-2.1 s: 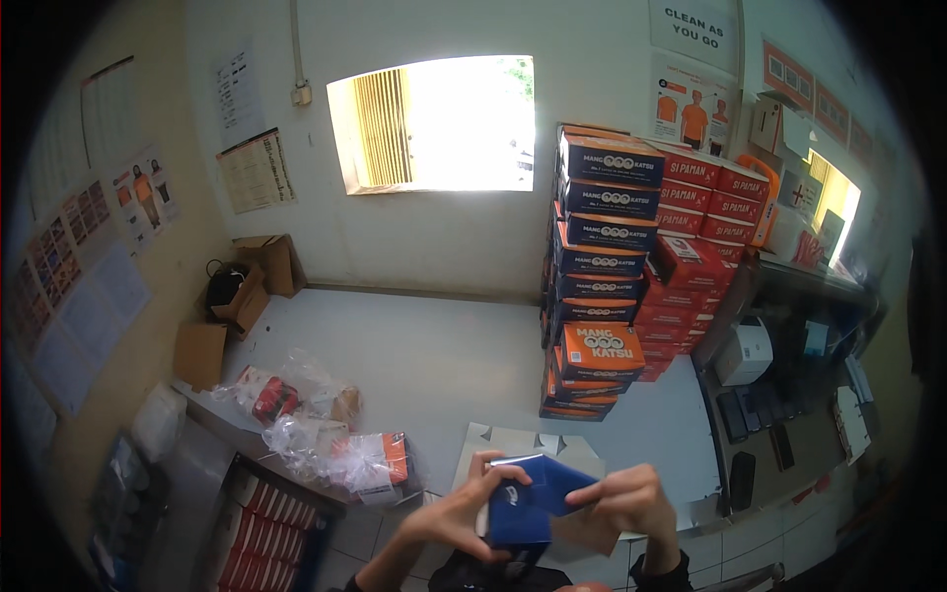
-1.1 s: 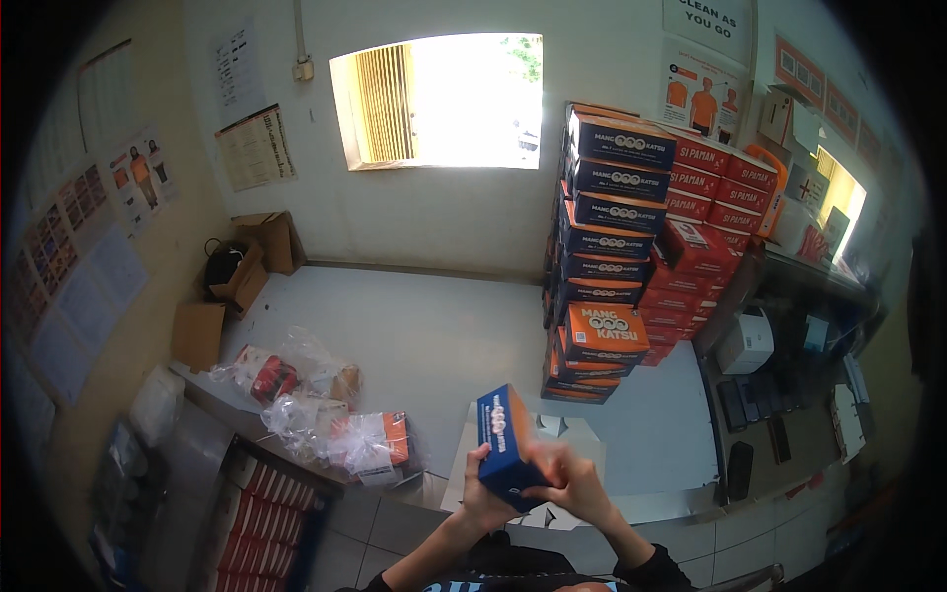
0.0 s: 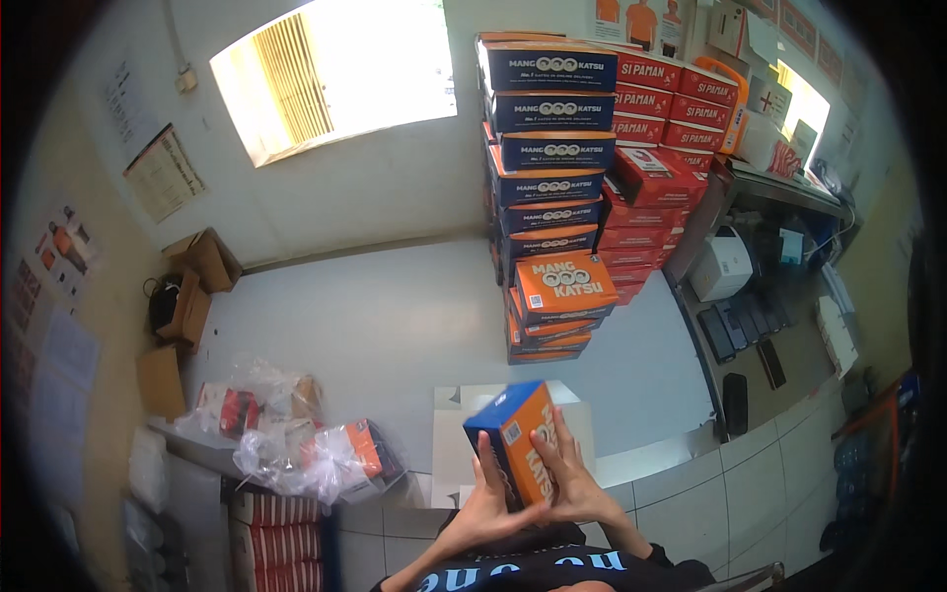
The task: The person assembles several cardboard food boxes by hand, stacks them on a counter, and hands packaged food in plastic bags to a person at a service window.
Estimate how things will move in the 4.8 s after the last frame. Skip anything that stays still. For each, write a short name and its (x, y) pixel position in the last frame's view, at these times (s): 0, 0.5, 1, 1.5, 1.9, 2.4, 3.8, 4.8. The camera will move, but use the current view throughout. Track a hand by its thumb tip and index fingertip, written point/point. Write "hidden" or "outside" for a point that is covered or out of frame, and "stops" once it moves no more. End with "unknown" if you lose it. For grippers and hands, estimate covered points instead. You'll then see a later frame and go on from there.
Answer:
orange and blue Mang Katsu box: (518, 447) (586, 266) (553, 274) stops
orange and blue Mang Katsu box: (456, 441) (456, 441) (456, 441) (496, 434) (495, 525) (341, 527) (281, 503) (240, 468)
left hand: (536, 495)/(473, 428) (555, 357)/(501, 309) (509, 350)/(474, 295) (510, 560)/(539, 483) (490, 518)/(484, 512) (427, 514)/(443, 491) (351, 508)/(359, 500) (344, 465)/(344, 452)
right hand: (524, 521)/(539, 431) (627, 263)/(641, 240) (608, 327)/(604, 316) (493, 481)/(487, 472) (565, 476)/(571, 454) (443, 510)/(419, 500) (381, 510)/(384, 492) (361, 488)/(356, 479)

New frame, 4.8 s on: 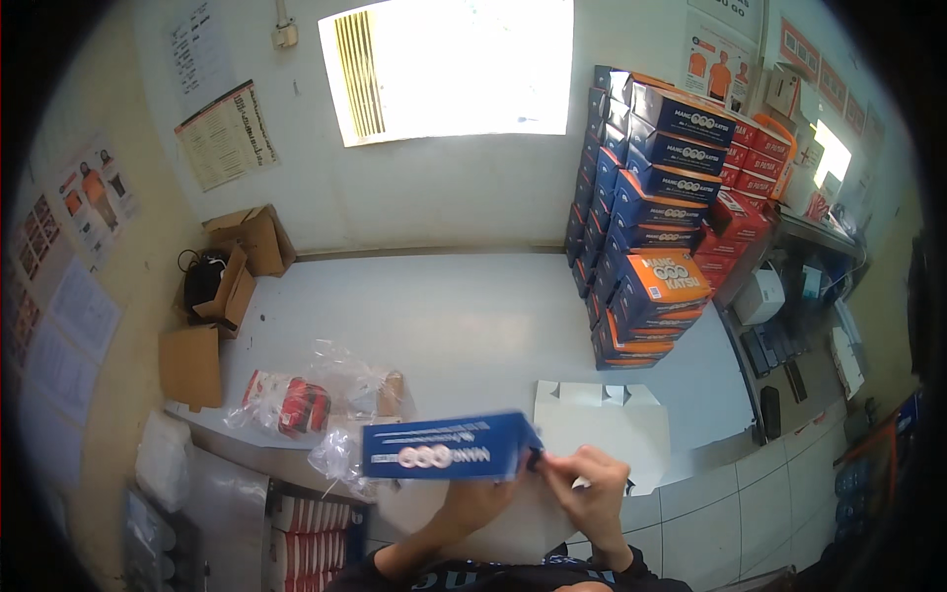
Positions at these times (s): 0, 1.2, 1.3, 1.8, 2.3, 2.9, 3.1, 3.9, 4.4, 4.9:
orange and blue Mang Katsu box: (462, 462) (520, 464) (528, 468) (474, 437) (494, 438) (545, 509) (547, 499) (684, 259) stops
orange and blue Mang Katsu box: (602, 429) (602, 429) (602, 429) (602, 429) (602, 429) (602, 429) (602, 429) (602, 429) (602, 429) (625, 430)
left hand: (520, 452)/(519, 438) (501, 521)/(510, 436) (513, 526)/(518, 431) (429, 397)/(475, 394) (469, 431)/(518, 421) (545, 519)/(536, 457) (546, 531)/(524, 460) (648, 347)/(618, 300) (632, 321)/(641, 289) (627, 452)/(631, 429)
right hand: (541, 473)/(543, 463) (577, 481)/(561, 476) (580, 507)/(568, 504) (543, 504)/(520, 504) (534, 498)/(544, 450) (536, 516)/(564, 453) (538, 556)/(567, 468) (719, 258)/(718, 239) (619, 436)/(618, 418) (620, 454)/(614, 448)

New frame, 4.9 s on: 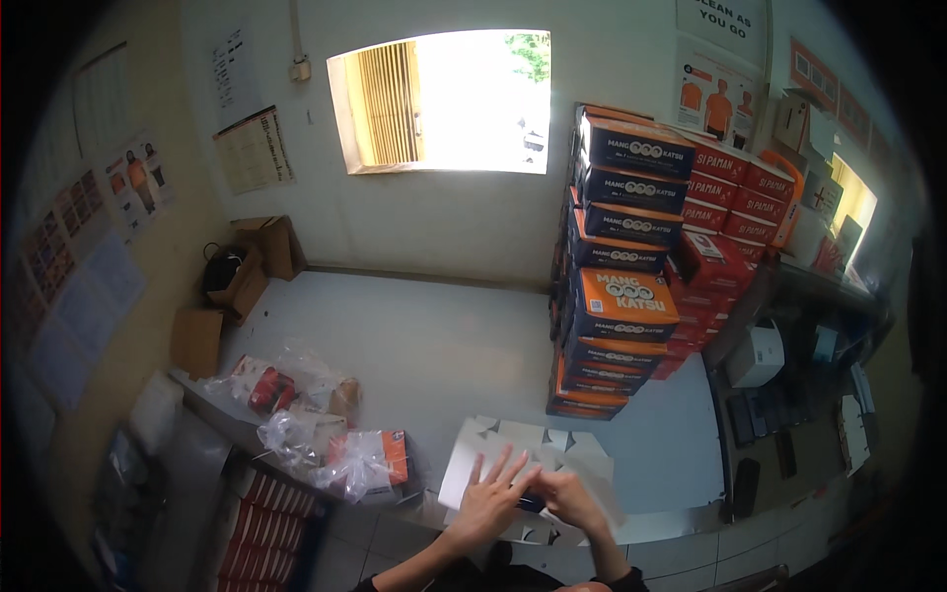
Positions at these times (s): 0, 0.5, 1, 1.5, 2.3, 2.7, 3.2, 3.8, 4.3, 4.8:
orange and blue Mang Katsu box: (530, 477) (561, 543) (542, 475) (488, 531) (529, 526) (530, 490) (459, 488) (552, 534) (516, 502) (521, 513)
left hand: (524, 498)/(532, 477) (538, 558)/(549, 551) (505, 468)/(509, 443) (519, 559)/(536, 517) (525, 540)/(530, 535) (510, 497)/(506, 474) (518, 486)/(514, 474) (485, 588)/(528, 524) (497, 548)/(502, 472) (485, 489)/(478, 428)
right hand: (528, 500)/(524, 493) (592, 551)/(588, 531) (567, 542)/(568, 525) (549, 487)/(560, 469) (560, 529)/(565, 520) (560, 511)/(570, 489) (539, 509)/(542, 501) (582, 536)/(592, 523) (562, 514)/(546, 497) (541, 553)/(517, 548)

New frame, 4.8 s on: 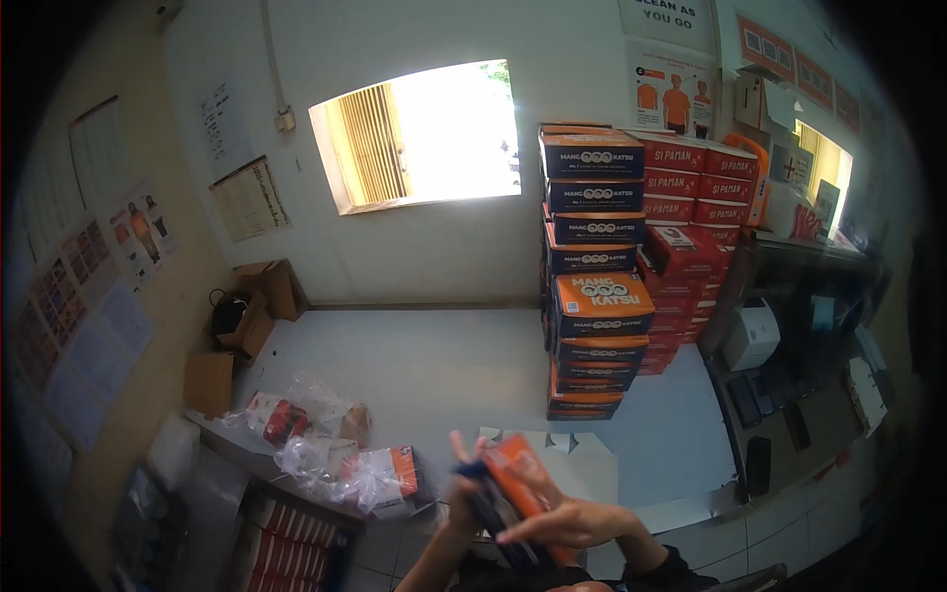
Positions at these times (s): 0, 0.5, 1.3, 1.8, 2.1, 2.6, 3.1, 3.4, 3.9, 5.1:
orange and blue Mang Katsu box: (515, 500) (512, 474) (559, 535) (531, 483) (481, 383) (607, 270) stops
orange and blue Mang Katsu box: (577, 466) (577, 466) (577, 466) (577, 466) (577, 466) (577, 466) (577, 466) (577, 466) (523, 485) (434, 480)
left hand: (481, 482)/(473, 429) (472, 472)/(522, 463) (553, 540)/(535, 490) (539, 543)/(509, 467) (499, 424)/(448, 402) (593, 335)/(594, 306) (486, 511)/(489, 451) (451, 571)/(445, 506) (560, 515)/(572, 483) (479, 467)/(485, 443)
right hand: (539, 537)/(514, 533) (529, 512)/(531, 487) (545, 528)/(559, 485) (534, 552)/(550, 463) (529, 444)/(595, 362) (649, 335)/(658, 327) (514, 524)/(513, 522) (520, 506)/(518, 489) (530, 514)/(526, 499) (544, 551)/(536, 528)

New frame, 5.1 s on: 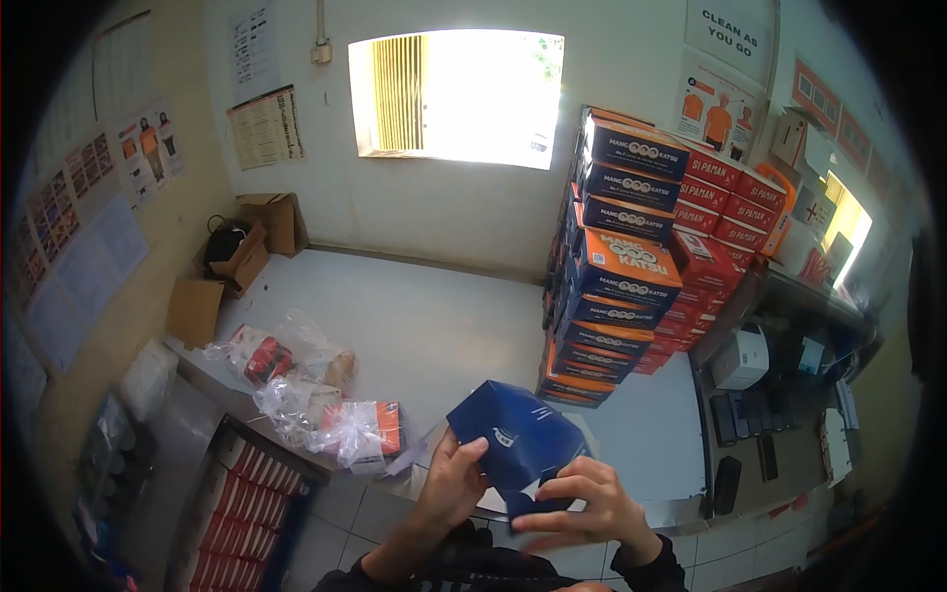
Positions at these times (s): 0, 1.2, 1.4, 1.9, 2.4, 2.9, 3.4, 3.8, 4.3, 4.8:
orange and blue Mang Katsu box: (515, 444) (532, 518) (534, 495) (476, 418) (475, 467) (564, 493) (520, 477) (542, 476) (549, 485) (525, 503)
left hand: (482, 435)/(488, 411) (517, 514)/(521, 499) (532, 507)/(539, 500) (507, 443)/(495, 425) (525, 469)/(520, 451) (508, 551)/(524, 519) (507, 522)/(522, 445) (526, 535)/(527, 435) (529, 541)/(542, 452) (499, 458)/(504, 405)
right hand: (542, 530)/(541, 505) (586, 489)/(576, 473) (573, 495)/(577, 487) (518, 469)/(536, 455) (543, 484)/(543, 477) (591, 512)/(599, 485) (573, 489)/(545, 470) (587, 501)/(587, 476) (598, 487)/(584, 481) (552, 520)/(529, 506)

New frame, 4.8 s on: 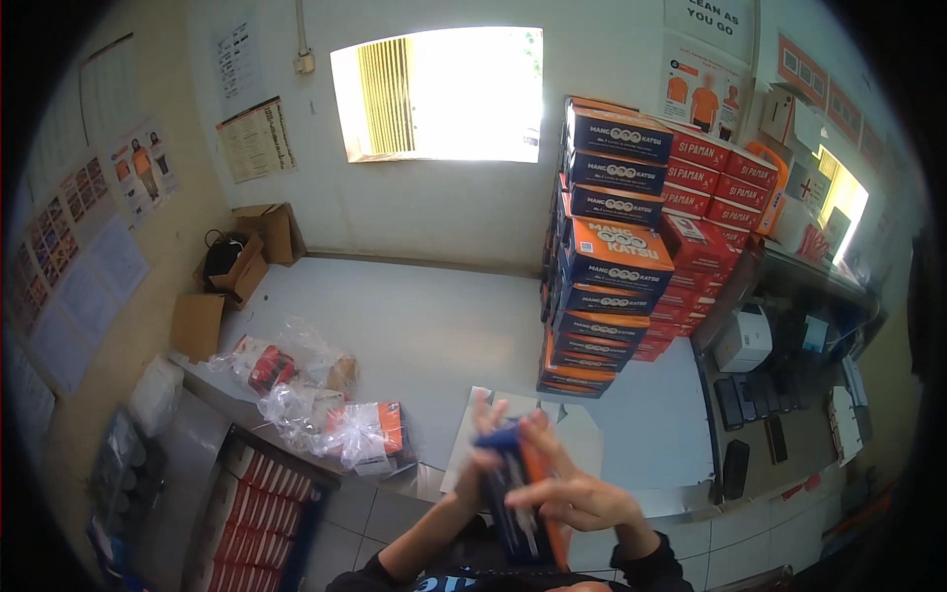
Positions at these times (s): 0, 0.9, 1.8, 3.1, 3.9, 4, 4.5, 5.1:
orange and blue Mang Katsu box: (521, 496) (490, 444) (531, 514) (633, 226) (622, 220) stops
orange and blue Mang Katsu box: (574, 437) (574, 437) (574, 437) (574, 437) (532, 432) (534, 441) (538, 482) (499, 422)
left hand: (496, 452)/(502, 399) (451, 430)/(505, 424) (528, 498)/(512, 453) (619, 318)/(624, 266) (541, 456)/(557, 416) (519, 454)/(530, 427) (514, 511)/(527, 504) (482, 435)/(476, 404)
right hand: (549, 512)/(525, 499) (505, 495)/(510, 451) (527, 488)/(551, 455) (695, 227)/(698, 208) (514, 465)/(510, 454) (527, 446)/(525, 437) (566, 501)/(567, 487) (563, 479)/(569, 465)

